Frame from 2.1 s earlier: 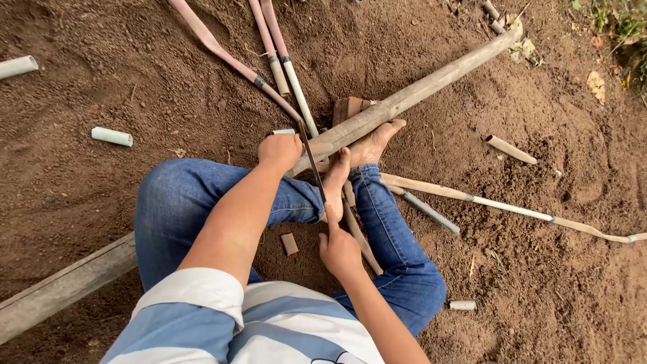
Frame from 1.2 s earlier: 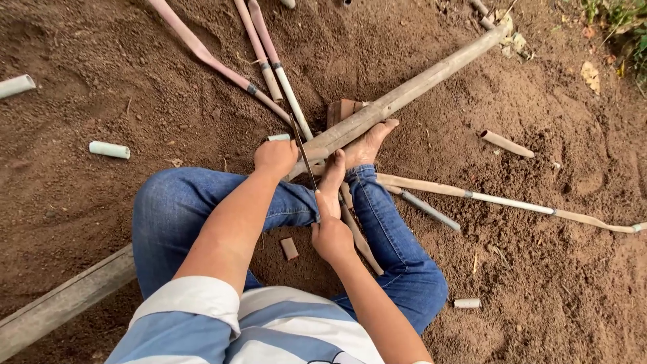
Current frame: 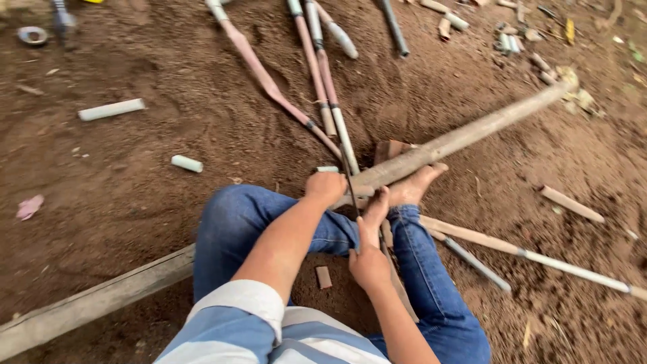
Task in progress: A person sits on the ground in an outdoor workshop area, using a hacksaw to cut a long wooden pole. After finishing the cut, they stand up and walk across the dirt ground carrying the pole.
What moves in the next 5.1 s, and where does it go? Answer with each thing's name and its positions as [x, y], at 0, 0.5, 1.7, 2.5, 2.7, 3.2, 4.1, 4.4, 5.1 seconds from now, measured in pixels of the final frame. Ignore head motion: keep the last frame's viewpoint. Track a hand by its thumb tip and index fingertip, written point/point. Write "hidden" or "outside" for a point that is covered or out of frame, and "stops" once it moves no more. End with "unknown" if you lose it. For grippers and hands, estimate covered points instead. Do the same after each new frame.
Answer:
hacksaw: [351, 190] [348, 189] [345, 189] [350, 207] [344, 191] [347, 200] [349, 202] [345, 195] [342, 189]
left hand: [341, 177]/[334, 187] [337, 171]/[332, 182] [331, 170]/[326, 186] [327, 170]/[325, 186] stops
right hand: [352, 256]/[360, 222] [351, 257]/[360, 224] [348, 251]/[356, 221] [355, 273]/[365, 243] [350, 253]/[357, 221] [354, 262]/[361, 232] [360, 266]/[367, 237] [353, 258]/[359, 227] [351, 254]/[358, 223]

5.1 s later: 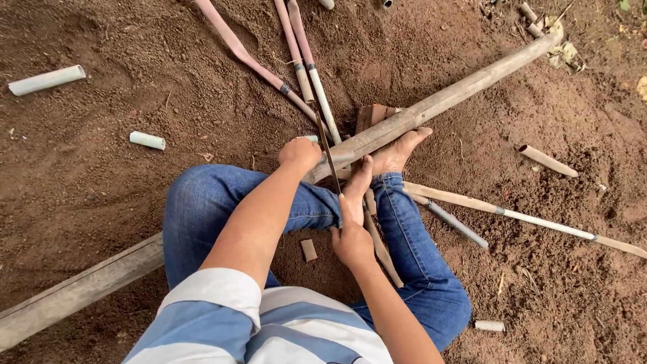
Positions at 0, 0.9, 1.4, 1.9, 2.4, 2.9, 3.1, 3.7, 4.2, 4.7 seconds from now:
hacksaw: [330, 160] [334, 170] [334, 176] [336, 183] [333, 178] [331, 169] [333, 175] stops
right hand: [337, 228]/[345, 196] [338, 238]/[347, 208] [337, 242]/[348, 211] [340, 248]/[351, 217] [338, 245]/[348, 214] [335, 236]/[345, 206] [335, 242]/[348, 211] [335, 239]/[345, 207] [337, 245]/[348, 214] [338, 244]/[350, 214]

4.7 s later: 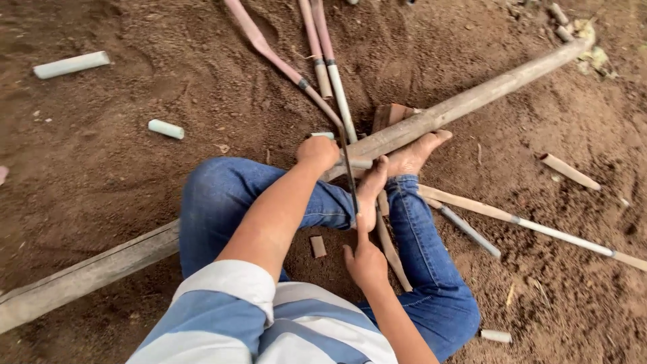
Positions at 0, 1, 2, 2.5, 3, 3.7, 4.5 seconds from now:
hacksaw: [350, 176] [353, 179] [346, 169] [348, 177] [343, 159] [351, 181] [356, 170]
left hand: [334, 140]/[326, 151] [337, 152]/[330, 160] [331, 144]/[326, 159] [326, 141]/[324, 159] [326, 140]/[324, 158] [332, 157]/[325, 160] [328, 140]/[314, 149]
right hand: [349, 245]/[362, 216] [350, 248]/[365, 215] [343, 235]/[357, 202] [348, 242]/[361, 210] [344, 230]/[356, 197] [347, 240]/[355, 203] [353, 247]/[361, 212]

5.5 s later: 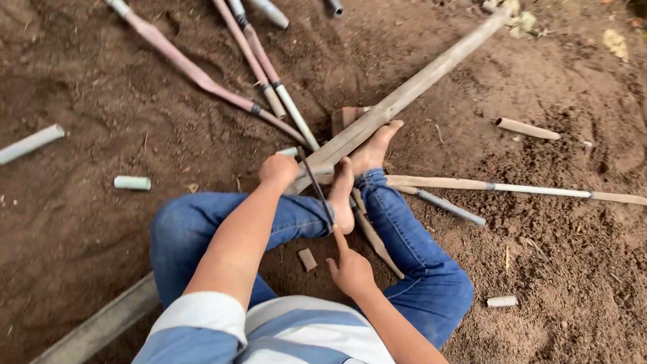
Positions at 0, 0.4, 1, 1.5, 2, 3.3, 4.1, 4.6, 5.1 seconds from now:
hacksaw: [317, 191] [339, 191] [332, 197] [330, 199] [329, 198] [327, 186] [321, 184] stops
short grey-brown pipe piece: [307, 172] [305, 168] [299, 160] [302, 156] [306, 154] [307, 162] stops
left hand: [287, 155]/[286, 169] [294, 154]/[287, 164] [311, 155]/[299, 166] [291, 164]/[291, 153] [299, 165]/[295, 154] [295, 172]/[296, 160] [299, 152]/[292, 162] [296, 156]/[291, 165] [299, 156]/[291, 169]
right hand: [332, 260]/[338, 226] [339, 261]/[353, 230] [337, 262]/[350, 230] [337, 265]/[348, 233] [337, 264]/[348, 233] [349, 237]/[348, 213] [340, 242]/[338, 215] stops

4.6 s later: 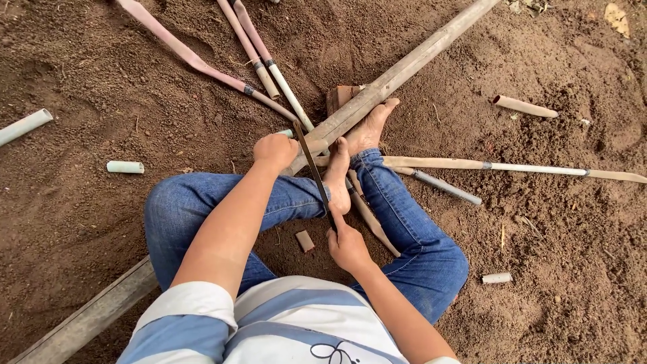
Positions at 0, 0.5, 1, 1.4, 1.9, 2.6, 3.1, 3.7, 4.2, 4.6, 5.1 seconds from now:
hacksaw: [314, 171] [312, 170] [308, 165] [311, 173] [309, 172] [306, 166] [309, 150] [311, 146] [313, 155] [317, 164] [313, 158]
right hand: [337, 233]/[333, 202] [336, 230]/[332, 202] [332, 226]/[328, 195] [339, 240]/[331, 206] [337, 236]/[327, 203] [331, 226]/[323, 194] [329, 211]/[324, 178] [322, 214]/[325, 183] [327, 215]/[336, 211] [333, 209]/[335, 206] [326, 203]/[324, 204]

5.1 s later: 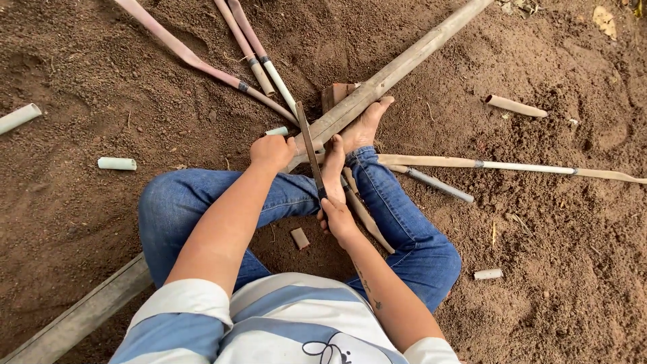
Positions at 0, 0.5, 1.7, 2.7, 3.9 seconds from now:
hacksaw: [311, 155] [307, 168] [302, 161] [302, 161] [307, 169]
right hand: [325, 199]/[322, 201] [324, 216]/[326, 192] [328, 217]/[322, 189] [324, 220]/[322, 193] [333, 226]/[330, 201]

